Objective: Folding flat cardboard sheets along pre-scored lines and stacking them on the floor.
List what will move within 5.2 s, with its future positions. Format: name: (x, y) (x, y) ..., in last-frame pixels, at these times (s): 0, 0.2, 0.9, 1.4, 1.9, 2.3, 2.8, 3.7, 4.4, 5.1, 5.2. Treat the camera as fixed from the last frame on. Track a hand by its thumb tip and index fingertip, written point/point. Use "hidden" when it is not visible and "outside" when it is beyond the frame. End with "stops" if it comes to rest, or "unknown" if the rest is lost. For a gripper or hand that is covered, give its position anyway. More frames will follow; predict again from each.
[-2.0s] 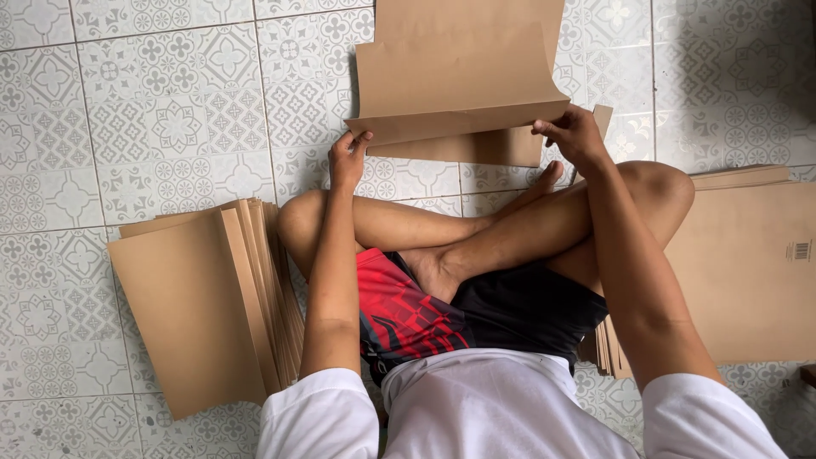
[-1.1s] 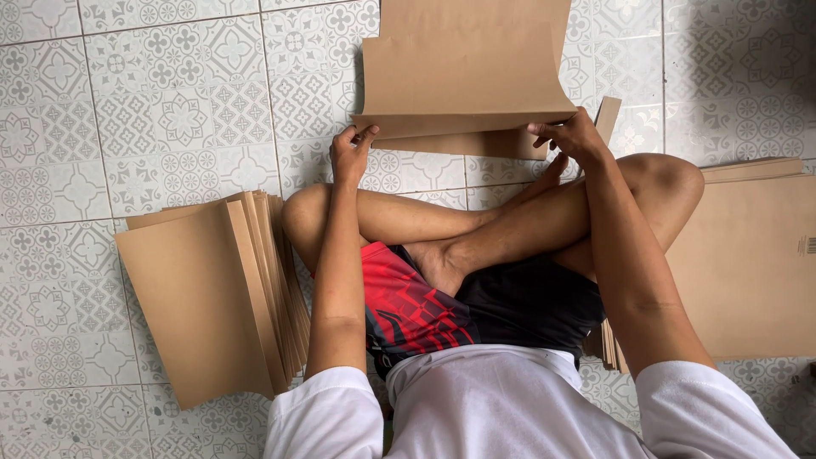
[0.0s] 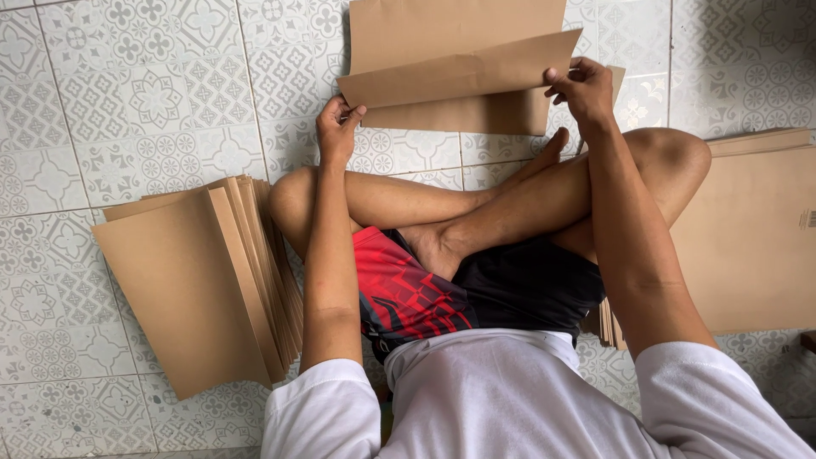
brown cardboard sheet: (456, 46) (455, 49) (457, 55) (453, 64) (449, 58) (443, 56) (438, 60) (437, 63) stops
left hand: (364, 109)/(358, 101) (359, 108)/(354, 93) (365, 93)/(355, 101) (377, 108)/(368, 108) (368, 101)/(350, 73) (365, 105)/(359, 71) (378, 105)/(361, 78) (380, 99)/(363, 67) (377, 103)/(349, 67) (376, 108)/(350, 67) (373, 104)/(371, 65)
right hand: (546, 73)/(554, 70) (547, 67)/(555, 69) (533, 90)/(537, 71) (523, 95)/(547, 77) (527, 78)/(562, 22) (505, 69)/(519, 56) (498, 66)/(538, 25) (509, 70)/(509, 48) (490, 93)/(506, 42) (501, 79)/(515, 32) (504, 72)/(494, 39)

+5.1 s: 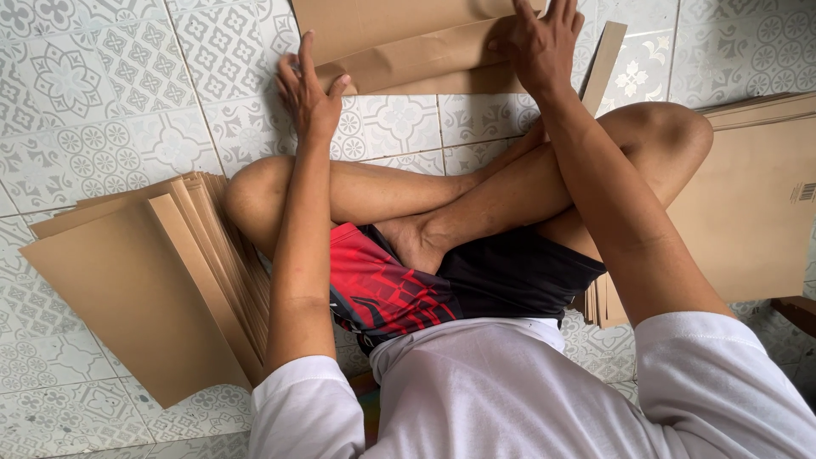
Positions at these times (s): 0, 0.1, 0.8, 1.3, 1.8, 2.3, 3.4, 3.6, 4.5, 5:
brown cardboard sheet: (411, 28) (411, 27) (416, 23) (418, 24) (422, 17) (417, 16) (412, 4) (417, 2) outside outside
left hand: (346, 80)/(310, 32) (342, 75)/(335, 29) (387, 77)/(372, 31) (385, 75)/(377, 50) (422, 56)/(407, 36) (417, 49)/(409, 18) (377, 114)/(361, 62) (374, 109)/(354, 61) (381, 113)/(362, 64) (327, 92)/(318, 70)
right hand: (493, 39)/outside (497, 32)/outside (461, 59)/(474, 5) (461, 66)/(480, 23) (476, 38)/outside (466, 45)/outside (441, 97)/(430, 43) (455, 95)/(455, 33) (480, 93)/(511, 22) (522, 48)/(530, 29)

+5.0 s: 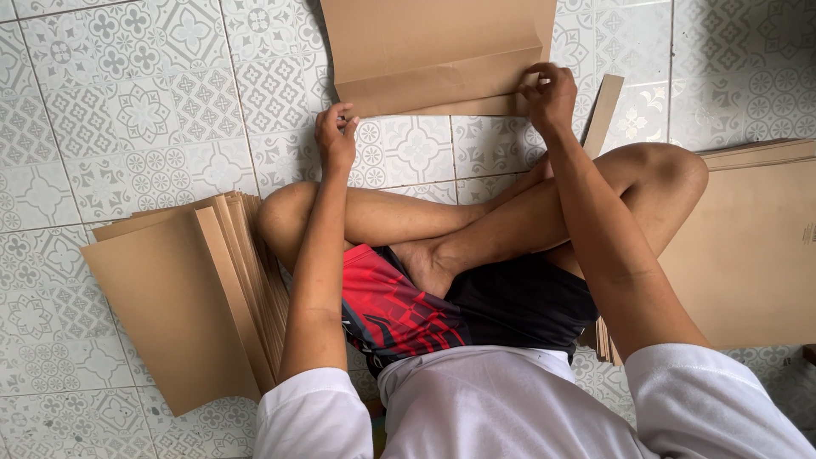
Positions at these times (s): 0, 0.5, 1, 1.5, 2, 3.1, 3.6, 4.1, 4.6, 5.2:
brown cardboard sheet: (433, 38) (436, 42) (438, 42) (449, 38) (453, 36) (433, 32) (434, 31) (441, 31) (443, 34) (442, 41)
left hand: (355, 123)/(349, 104) (350, 109)/(341, 106) (355, 116)/(327, 96) (366, 117)/(343, 100) (383, 120)/(369, 107) (387, 129)/(373, 128) (387, 131)/(371, 129) (380, 124)/(348, 100) (379, 131)/(353, 76) (419, 125)/(408, 97)
right hand: (523, 89)/(530, 73) (530, 74)/(536, 72) (527, 85)/(548, 63) (525, 77)/(537, 77) (408, 119)/(421, 120) (485, 81)/(492, 90) (524, 69)/(532, 74) (550, 74)/(554, 81) (550, 96)/(538, 36) (477, 124)/(488, 82)

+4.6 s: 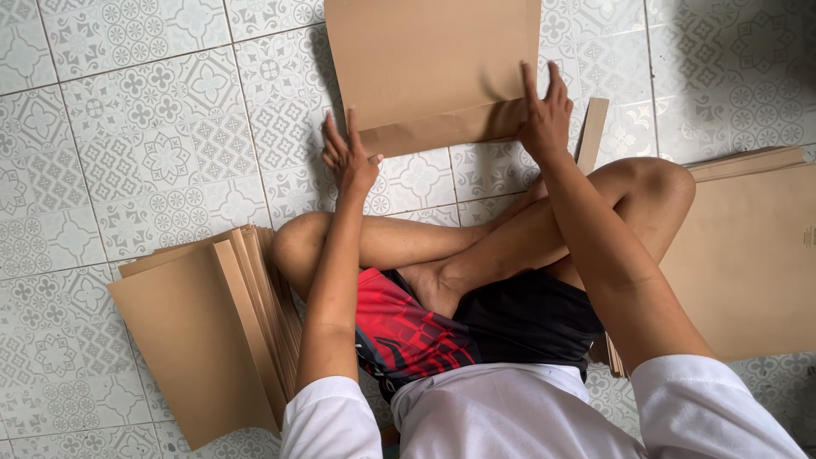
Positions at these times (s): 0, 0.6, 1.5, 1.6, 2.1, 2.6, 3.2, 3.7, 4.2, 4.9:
brown cardboard sheet: (433, 69) (434, 75) (435, 92) (436, 92) (436, 92) (433, 97) (433, 93) (436, 115) (437, 119) (438, 122)
left hand: (379, 159)/(353, 110) (416, 152)/(404, 127) (416, 162)/(427, 141) (416, 161)/(426, 140) (418, 164)/(425, 143) (410, 162)/(420, 141) (416, 164)/(420, 138) (413, 162)/(415, 131) (347, 142)/(338, 124) (358, 148)/(352, 147)
right hand: (537, 119)/(521, 66) (471, 148)/(479, 110) (471, 155)/(456, 133) (473, 155)/(456, 133) (474, 151)/(460, 132) (480, 147)/(460, 128) (467, 159)/(461, 128) (467, 156)/(461, 124) (529, 112)/(537, 100) (527, 119)/(531, 124)

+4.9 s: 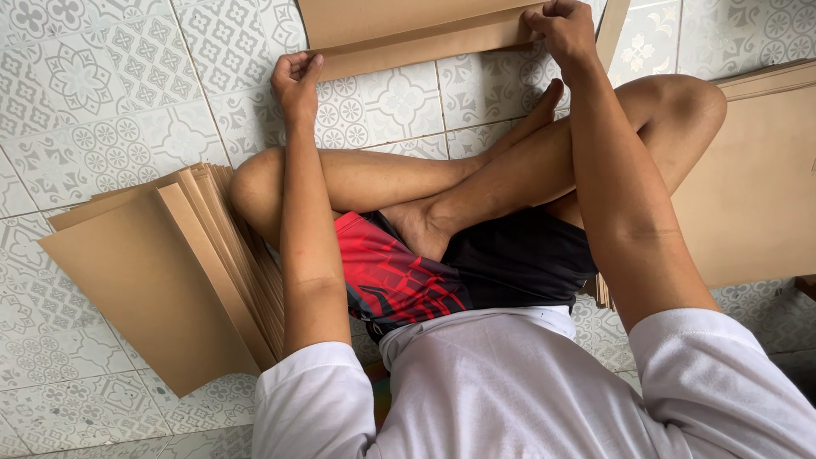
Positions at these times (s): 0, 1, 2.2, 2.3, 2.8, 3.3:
left hand: (319, 58)/(311, 57) (319, 64)/(357, 29) (392, 67)/(387, 36) (392, 67)/(387, 36) (370, 70)/(410, 36) (437, 112)/(433, 63)
right hand: (529, 15)/(533, 22) (501, 25)/outside (447, 58)/(447, 18) stops

